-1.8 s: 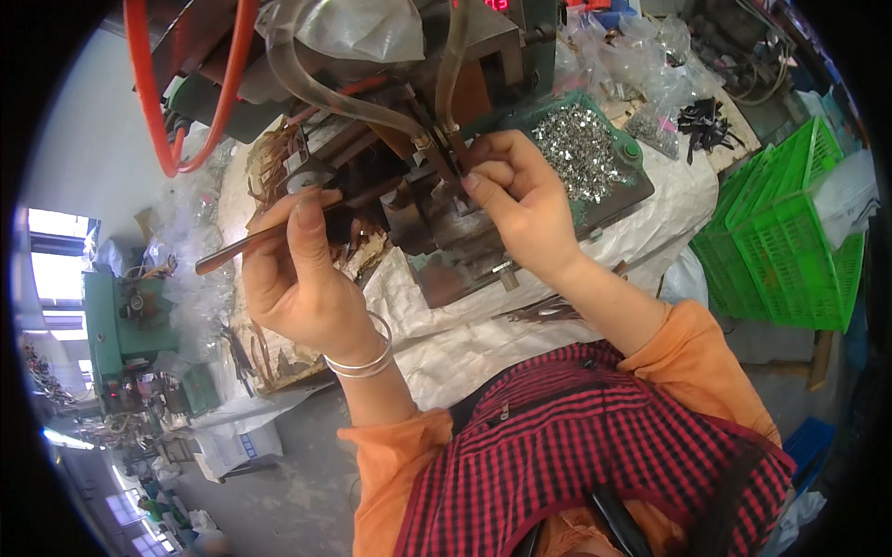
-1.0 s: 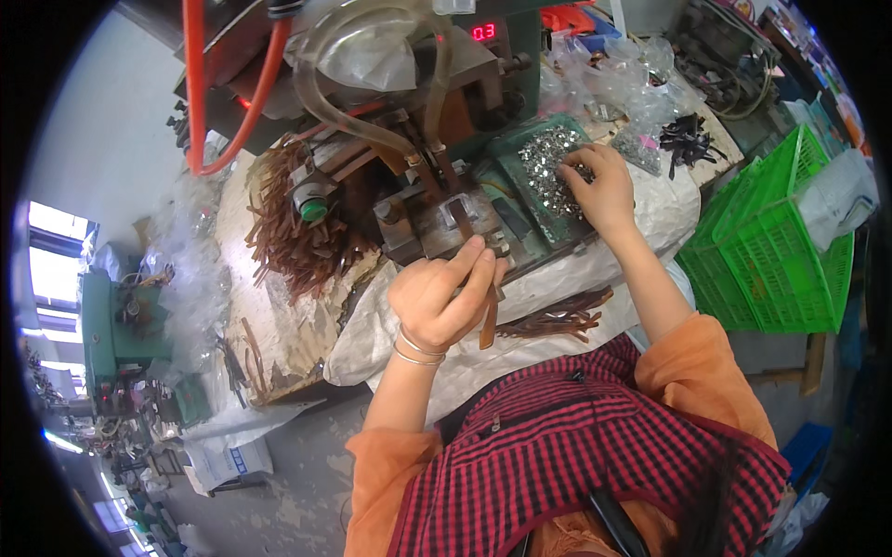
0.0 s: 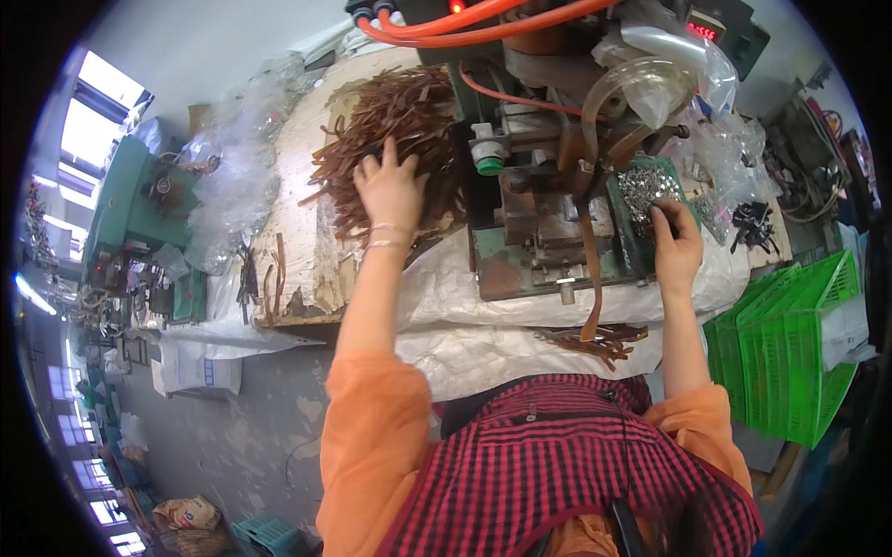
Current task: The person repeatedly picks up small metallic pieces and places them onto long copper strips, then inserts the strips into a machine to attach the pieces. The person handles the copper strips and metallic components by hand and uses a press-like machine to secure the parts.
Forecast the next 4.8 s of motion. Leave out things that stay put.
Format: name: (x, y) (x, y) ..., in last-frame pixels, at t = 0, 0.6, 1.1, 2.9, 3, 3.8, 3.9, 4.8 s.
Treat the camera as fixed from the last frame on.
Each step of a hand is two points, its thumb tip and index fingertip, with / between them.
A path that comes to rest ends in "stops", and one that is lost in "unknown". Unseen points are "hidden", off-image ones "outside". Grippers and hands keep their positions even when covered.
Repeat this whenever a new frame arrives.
brown strip: hidden hidden (415, 240) (557, 274) (557, 274) hidden hidden hidden
brown strip: hidden hidden hidden hidden hidden (564, 245) (577, 264) (583, 272)
left hand: (421, 179)/(412, 161) (373, 203)/(375, 199) (435, 216)/(446, 203) (401, 211)/(394, 210) (401, 211)/(394, 209) (566, 281)/(566, 267) (590, 287)/(593, 274) (348, 275)/(344, 266)
right hand: (658, 214)/(659, 205) (601, 195)/(607, 176) (588, 217)/(599, 174) (684, 234)/(683, 226) (677, 229)/(676, 221) (591, 213)/(605, 165) (610, 213)/(614, 176) (648, 198)/(650, 189)

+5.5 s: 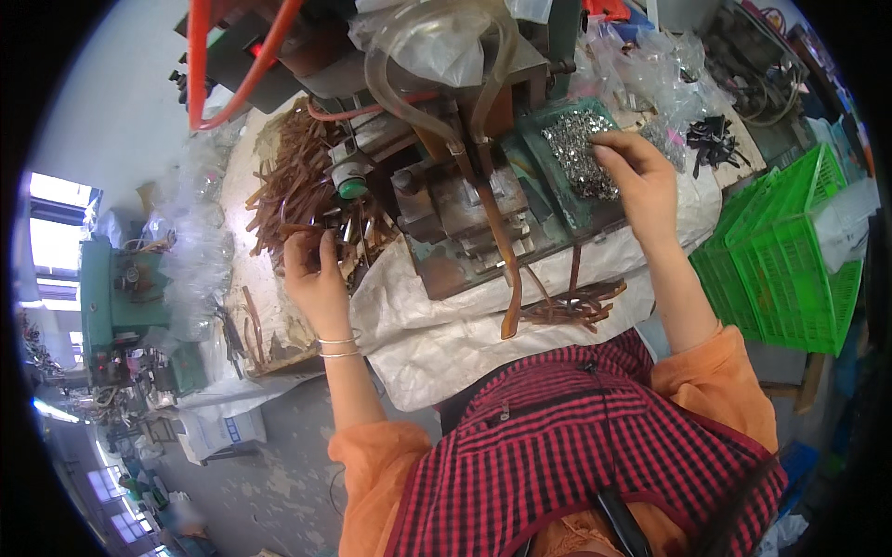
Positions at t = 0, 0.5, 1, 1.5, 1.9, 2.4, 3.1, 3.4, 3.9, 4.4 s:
brown strip: (307, 230) (334, 247) (503, 249) (507, 249) (507, 249) (507, 249) (507, 249) hidden hidden hidden
brown strip: hidden hidden hidden hidden hidden (295, 259) (430, 231) (505, 244) stops
left hand: (330, 234)/(324, 235) (334, 248)/(330, 241) (520, 254)/(518, 251) (402, 301)/(399, 295) (345, 203)/(349, 190) (311, 241)/(312, 230) (450, 266)/(427, 260) (519, 249)/(515, 246) (429, 296)/(423, 280) (363, 218)/(361, 220)
right hand: (594, 154)/(593, 146) (488, 166)/(494, 126) (579, 164)/(581, 145) (603, 156)/(602, 146) (593, 151)/(592, 142) (584, 174)/(579, 159) (487, 176)/(493, 128) (577, 163)/(579, 142) (610, 158)/(607, 148) (593, 148)/(590, 136)

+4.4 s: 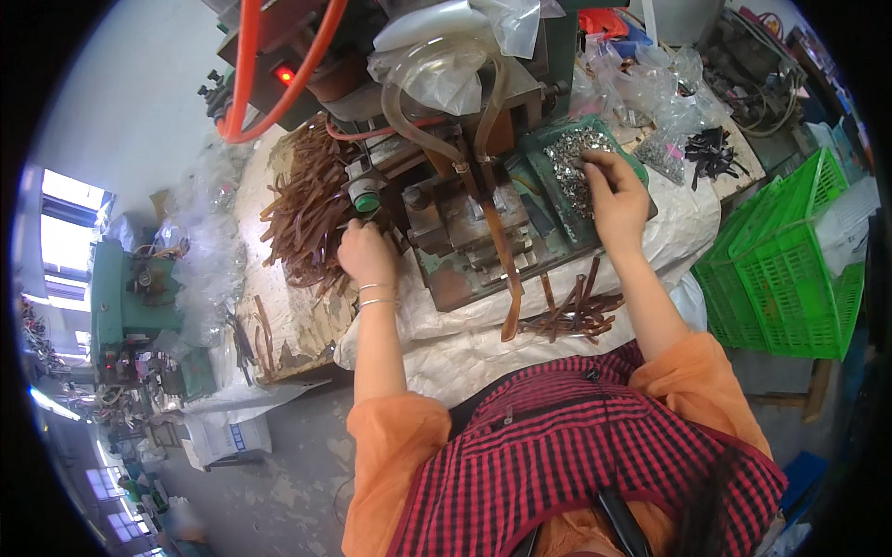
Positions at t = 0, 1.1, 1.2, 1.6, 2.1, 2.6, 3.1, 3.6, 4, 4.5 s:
brown strip: hidden (424, 247) (471, 236) (503, 264) (507, 266) (507, 266) (507, 266) hidden hidden hidden
brown strip: hidden hidden hidden hidden hidden hidden (335, 253) (478, 248) (503, 265) (510, 267)
left hand: (373, 234)/(371, 235) (423, 265)/(410, 259) (483, 267)/(478, 258) (513, 261)/(515, 254) (351, 282)/(348, 273) (353, 244)/(344, 241) (338, 246)/(338, 248) (497, 280)/(490, 273) (516, 261)/(516, 258) (322, 321)/(317, 313)
right hand: (591, 165)/(588, 153) (490, 194)/(484, 150) (502, 198)/(493, 152) (582, 179)/(587, 167) (594, 160)/(592, 149) (677, 174)/(673, 164) (496, 184)/(500, 150) (504, 204)/(500, 154) (578, 176)/(579, 161) (620, 166)/(620, 155)

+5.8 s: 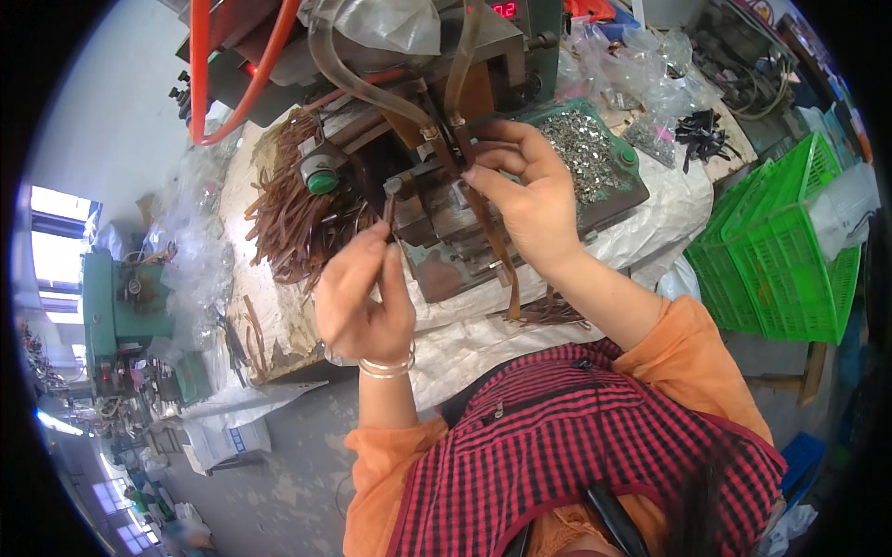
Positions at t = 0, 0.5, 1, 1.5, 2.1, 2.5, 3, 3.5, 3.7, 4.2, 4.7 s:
brown strip: (385, 230) (495, 252) (498, 255) (498, 255) (498, 255) (498, 255) hidden hidden hidden hidden hidden
brown strip: hidden hidden hidden hidden (342, 249) (432, 235) (495, 254) stops
left hand: (396, 241)/(381, 238) (503, 242)/(505, 238) (407, 299)/(399, 292) (354, 228)/(352, 229) (352, 238)/(352, 236) (448, 264)/(437, 258) (507, 252)/(508, 249) (327, 254)/(323, 249) (371, 226)/(359, 226) (360, 283)/(353, 283) (337, 260)/(329, 253)
right hand: (475, 174)/(482, 133) (576, 168)/(576, 150) (573, 164)/(580, 153) (594, 151)/(591, 143) (485, 174)/(491, 142) (478, 181)/(484, 137) (575, 164)/(576, 153) (600, 138)/(599, 130) (568, 129)/(566, 119) (581, 174)/(577, 161) (482, 171)/(492, 139)

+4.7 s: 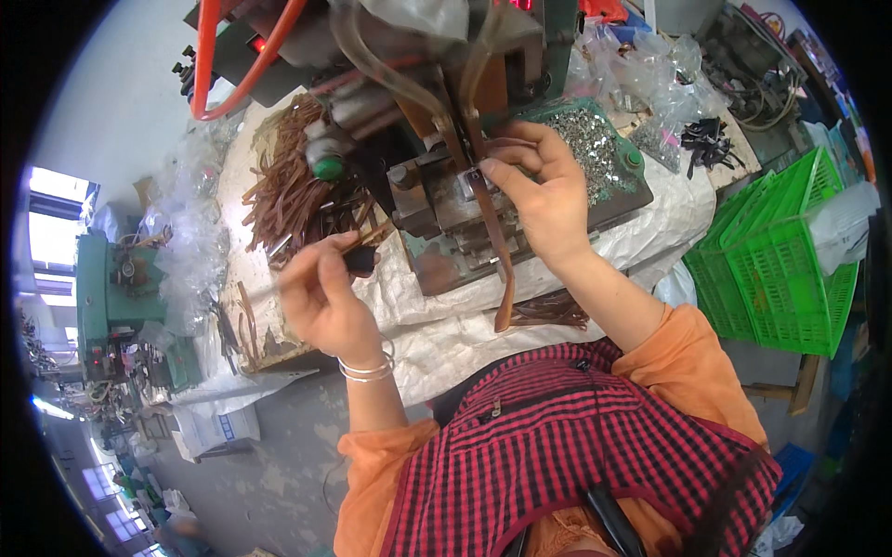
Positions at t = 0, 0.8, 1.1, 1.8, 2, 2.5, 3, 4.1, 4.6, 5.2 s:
brown strip: (318, 265) (495, 248) (498, 346) stops
brown strip: hidden hidden hidden hidden (334, 256) (345, 239) (500, 249) (499, 247) (499, 247) hidden
brown strip: hidden hidden hidden hidden hidden hidden hidden hidden (340, 219) (479, 240)
left hand: (333, 249)/(325, 241) (503, 239)/(507, 228) (397, 299)/(395, 290) (337, 290)/(331, 285) (344, 272)/(339, 263) (363, 243)/(349, 236) (500, 246)/(502, 243) (357, 226)/(354, 224) (341, 219)/(336, 204) (494, 252)/(492, 244)
right hand: (486, 164)/(498, 132) (557, 160)/(556, 149) (614, 145)/(611, 136) (639, 174)/(638, 164) (565, 169)/(563, 154) (478, 165)/(489, 133) (584, 165)/(590, 151) (602, 154)/(603, 142) (502, 163)/(501, 142) (507, 181)/(494, 140)

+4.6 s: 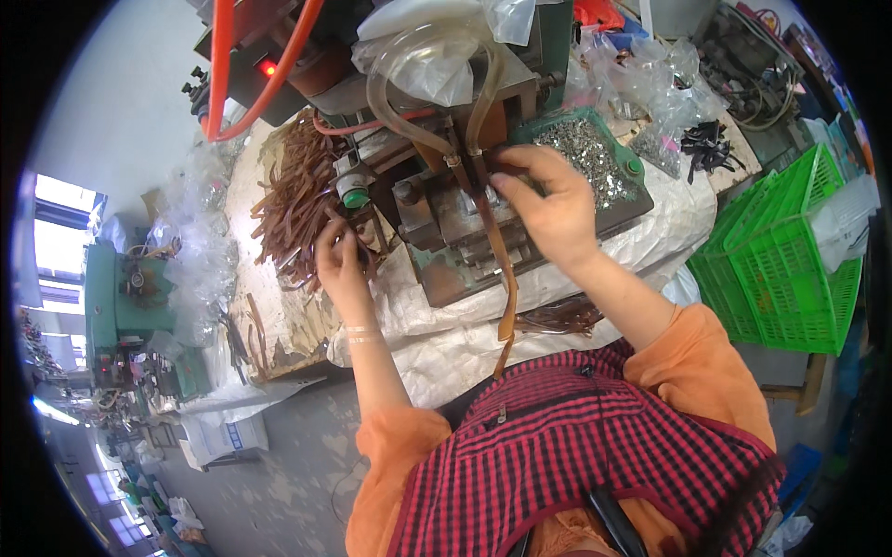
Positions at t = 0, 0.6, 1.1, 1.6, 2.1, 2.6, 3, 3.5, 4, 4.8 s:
brown strip: (348, 234) (481, 255) (497, 264) (495, 267) (495, 267) (495, 267) hidden hidden hidden hidden
brown strip: hidden hidden hidden hidden hidden (320, 260) (387, 260) (498, 260) stops
left hand: (348, 234)/(343, 219) (496, 264)/(495, 257) (510, 256)/(511, 248) (281, 251)/(269, 239) (320, 255)/(305, 244) (323, 246)/(328, 240) (383, 231)/(359, 227) (504, 244)/(506, 241) (344, 275)/(337, 268) (341, 239)/(339, 229)
right hand: (503, 178)/(501, 158) (507, 196)/(494, 157) (555, 179)/(552, 170) (599, 141)/(597, 131) (627, 175)/(624, 165) (487, 175)/(481, 148) (484, 214)/(475, 154) (584, 162)/(587, 155) (618, 156)/(617, 144) (592, 184)/(588, 173)

